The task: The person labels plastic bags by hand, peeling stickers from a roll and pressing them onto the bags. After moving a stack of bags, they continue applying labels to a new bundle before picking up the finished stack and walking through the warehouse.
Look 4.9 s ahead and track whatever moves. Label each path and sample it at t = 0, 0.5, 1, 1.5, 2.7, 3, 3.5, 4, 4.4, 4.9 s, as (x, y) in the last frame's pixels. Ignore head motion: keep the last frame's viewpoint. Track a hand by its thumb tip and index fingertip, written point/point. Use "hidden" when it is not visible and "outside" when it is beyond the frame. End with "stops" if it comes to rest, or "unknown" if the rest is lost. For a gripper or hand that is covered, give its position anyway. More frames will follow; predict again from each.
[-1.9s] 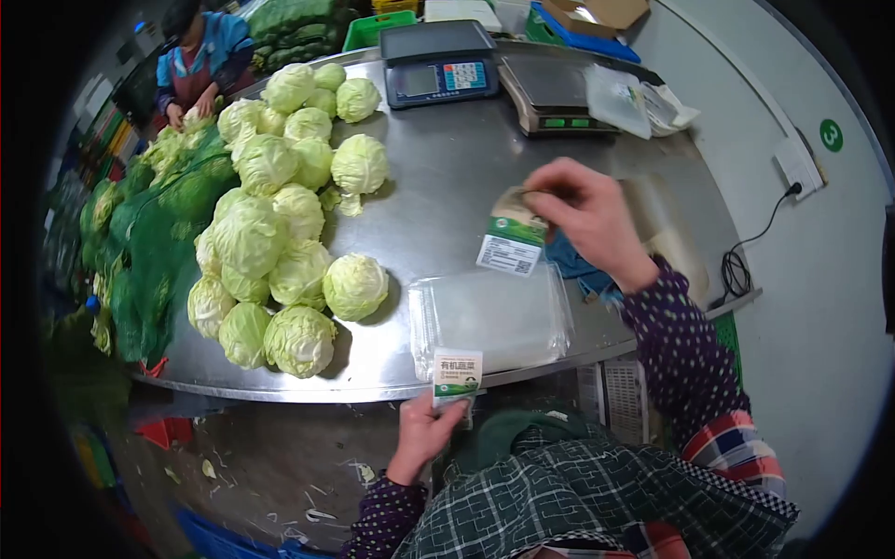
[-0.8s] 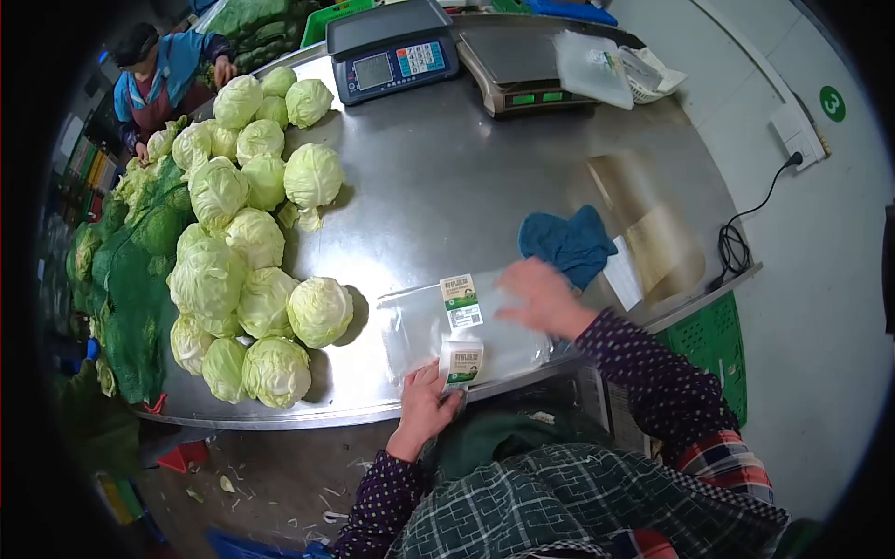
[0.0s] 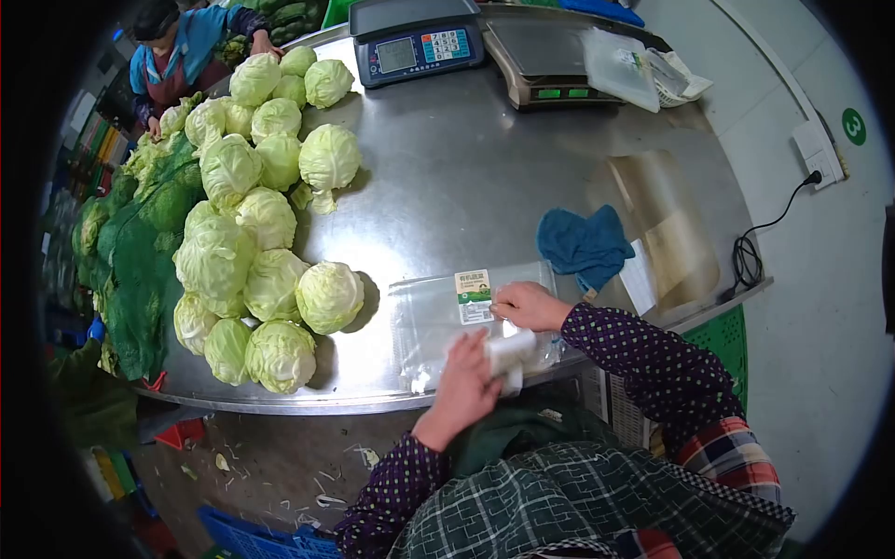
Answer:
strip of sticker labels: (509, 355) (489, 362) (477, 393) (509, 404) (475, 393) (508, 365) (471, 350) (481, 372) (407, 397) (437, 374)
green and white sticker: hidden (483, 345) (470, 270) (468, 294) (460, 238) (460, 238) hidden hidden hidden hidden
green and white sticker: hidden hidden hidden hidden (470, 296) (465, 293) (451, 231) (451, 231) hidden hidden
green and white sticker: hidden hidden hidden hidden hidden hidden (470, 340) (472, 260) (472, 289) (461, 238)
clear plastic bag: (473, 324) (459, 233) (459, 233) (459, 233) hidden hidden hidden hidden hidden hidden
left hand: (501, 381)/(505, 352) (489, 370)/(485, 356) (477, 416)/(475, 404) (491, 438)/(488, 424) (478, 415)/(477, 400) (495, 400)/(494, 387) (474, 365)/(470, 348) (483, 394)/(477, 396) (429, 411)/(422, 411) (447, 401)/(436, 400)
right hand: (493, 311)/(502, 313) (476, 343)/(476, 327) (465, 266)/(465, 248) (479, 337)/(483, 316) (474, 296)/(477, 262) (477, 326)/(480, 317) (479, 337)/(473, 322) (474, 245)/(476, 229) (483, 337)/(480, 307) (458, 332)/(464, 324)

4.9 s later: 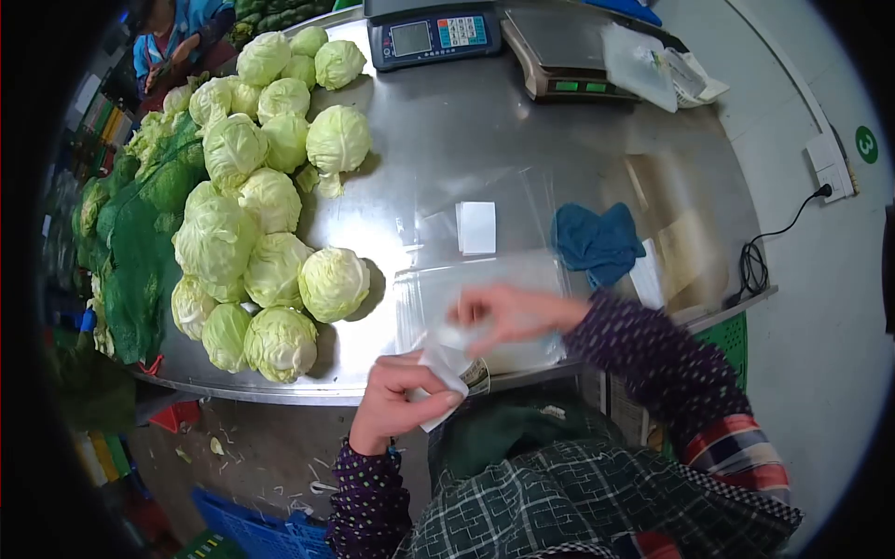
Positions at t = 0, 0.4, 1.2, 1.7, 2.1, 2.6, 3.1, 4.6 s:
strip of sticker labels: (447, 370) (468, 364) (461, 378) (484, 346) (480, 360) (491, 379) (482, 340) (502, 357)
green and white sticker: hidden (468, 358) (492, 284) (477, 227) (477, 227) (477, 227) hidden hidden
green and white sticker: hidden hidden hidden (488, 335) (481, 352) (483, 283) (476, 227) hidden
left hand: (457, 399)/(445, 398) (465, 362)/(460, 344) (459, 397)/(460, 386) (473, 362)/(466, 361) (480, 355)/(480, 352) (486, 402)/(486, 388) (480, 356)/(473, 360) (493, 385)/(489, 376)
right hand: (469, 327)/(475, 318) (480, 339)/(462, 324) (500, 299)/(506, 255) (500, 252)/(502, 248) (483, 333)/(482, 321) (490, 331)/(487, 300) (493, 303)/(494, 286) (489, 321)/(494, 309)

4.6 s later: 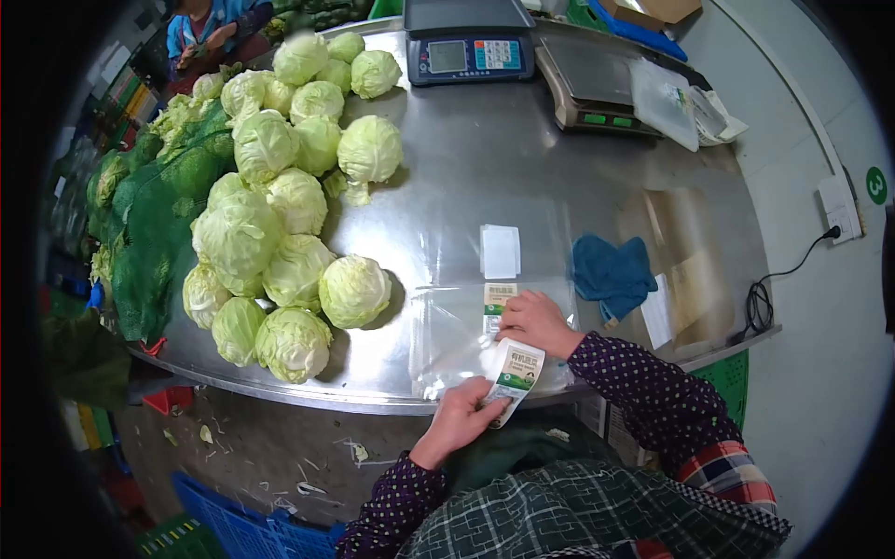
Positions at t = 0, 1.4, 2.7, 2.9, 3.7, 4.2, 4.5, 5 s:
strip of sticker labels: (515, 379) (497, 366) (500, 367) (499, 367) (500, 367) (500, 373) (493, 376) (497, 398)
green and white sticker: hidden hidden hidden hidden hidden (501, 366) (495, 370) (499, 302)
left hand: (504, 404)/(500, 396) (498, 384)/(494, 371) (499, 385)/(496, 372) (499, 385)/(497, 372) (498, 386)/(500, 371) (498, 392)/(499, 376) (494, 387)/(491, 374) (497, 415)/(497, 406)
right hand: (504, 343)/(510, 331) (585, 222)/(592, 218) (597, 295)/(606, 288) (597, 295)/(606, 289) (594, 293)/(605, 283) (522, 333)/(522, 311) (506, 364)/(502, 351) (500, 292)/(505, 278)

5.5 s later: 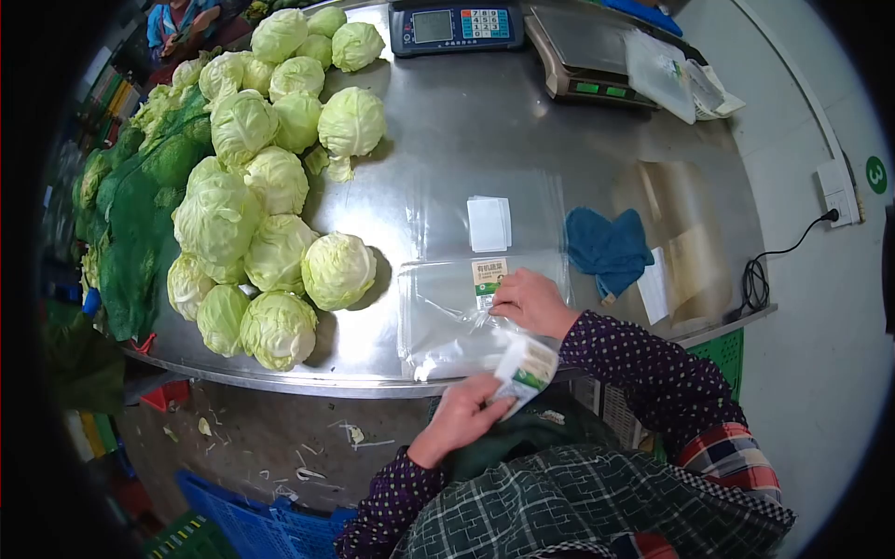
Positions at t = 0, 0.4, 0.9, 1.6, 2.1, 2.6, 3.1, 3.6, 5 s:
strip of sticker labels: (524, 375) (487, 341) (482, 360) (489, 379) (517, 357) (486, 346) (502, 377) (503, 347) (526, 378)
green and white sticker: (488, 279) (489, 222) (489, 222) (489, 222) (489, 222) hidden hidden hidden hidden
left hand: (505, 404)/(503, 393) (487, 357)/(484, 347) (486, 363)/(481, 357) (492, 397)/(491, 384) (508, 380)/(501, 370) (489, 351)/(485, 338) (504, 392)/(502, 382) (496, 370)/(494, 358) (510, 411)/(505, 403)
right hand: (494, 324)/(501, 305) (507, 304)/(505, 292) (485, 342)/(482, 333) (492, 323)/(489, 292) (491, 314)/(495, 306) (499, 334)/(499, 322) (490, 284)/(497, 258) (496, 305)/(500, 296) (491, 333)/(494, 309)

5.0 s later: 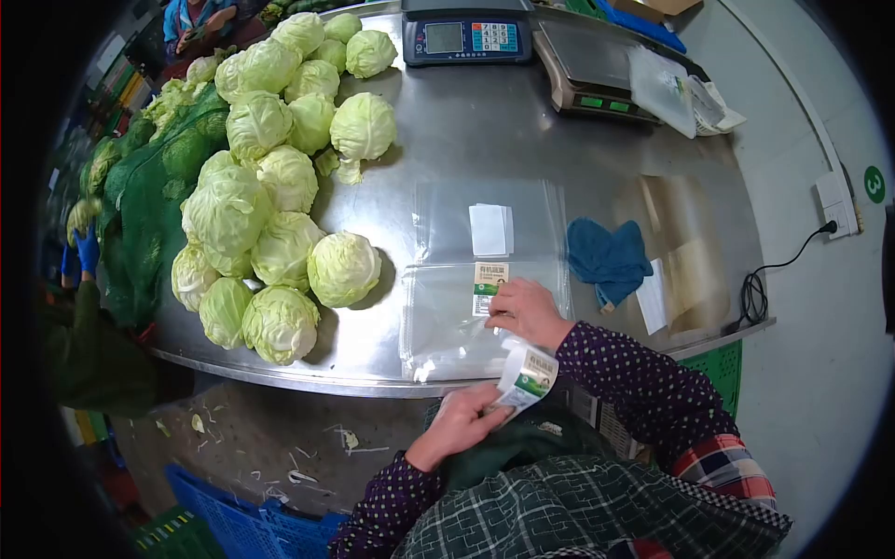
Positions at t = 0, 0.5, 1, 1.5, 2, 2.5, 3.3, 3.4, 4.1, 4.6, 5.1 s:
strip of sticker labels: (524, 380) (484, 345) (479, 375) (521, 376) (487, 346) (490, 372) (509, 351) (521, 364) (486, 368) (477, 376) (489, 347)
left hand: (508, 413)/(503, 404) (483, 365)/(482, 352) (483, 390)/(482, 382) (509, 406)/(510, 389) (488, 361)/(487, 345) (495, 389)/(492, 382) (501, 372)/(497, 360) (509, 385)/(506, 371) (485, 360)/(481, 355) (481, 391)/(477, 383) (488, 357)/(483, 351)
right hand: (491, 336)/(495, 313) (495, 313)/(490, 300) (490, 266)/(490, 253) (487, 330)/(493, 313) (494, 330)/(490, 317) (485, 279)/(488, 252) (489, 316)/(493, 312) (487, 315)/(492, 311) (488, 340)/(487, 325) (491, 312)/(492, 275) (514, 248)/(514, 237)

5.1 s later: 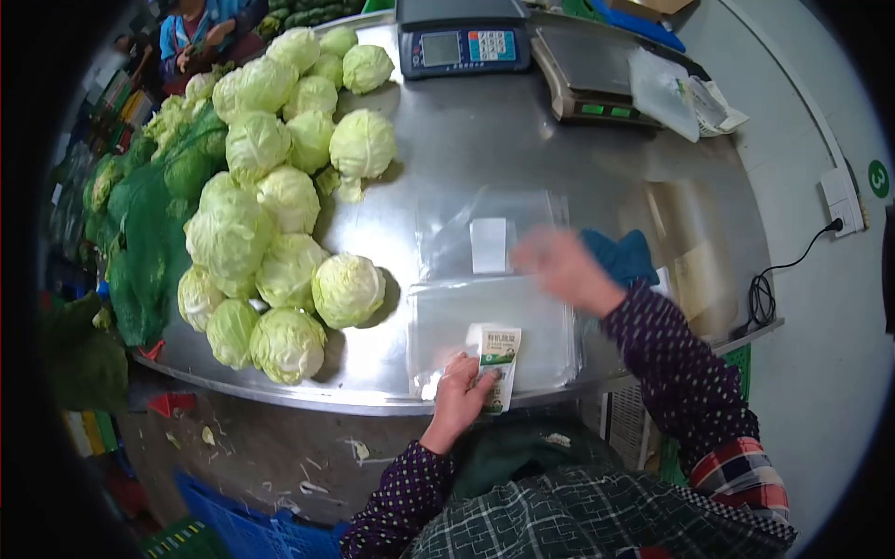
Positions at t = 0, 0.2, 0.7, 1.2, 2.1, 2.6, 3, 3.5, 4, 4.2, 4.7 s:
strip of sticker labels: (495, 363) (494, 368) (501, 396) (500, 357) (500, 402) (501, 394) (496, 361) (493, 379) (499, 389) (515, 377) hidden
clear plastic bag: hidden hidden hidden hidden hidden hidden (487, 334) (487, 334) (482, 335) (474, 327) (460, 315)
left hand: (494, 373)/(489, 368) (490, 370)/(488, 358) (498, 414)/(496, 404) (499, 382)/(495, 373) (495, 407)/(489, 397) (506, 398)/(500, 390) (496, 380)/(490, 376) (493, 380)/(489, 376) (501, 410)/(495, 395) (516, 396)/(506, 384) (515, 378)/(513, 370)
right hand: (517, 267)/(517, 256) (503, 351)/(501, 343) (491, 309)/(499, 279) (499, 310)/(503, 307) (489, 308)/(494, 269) (498, 342)/(507, 335) (543, 212)/(547, 209) (500, 338)/(500, 325) (510, 351)/(507, 326) (509, 338)/(512, 329) (513, 318)/(504, 302)

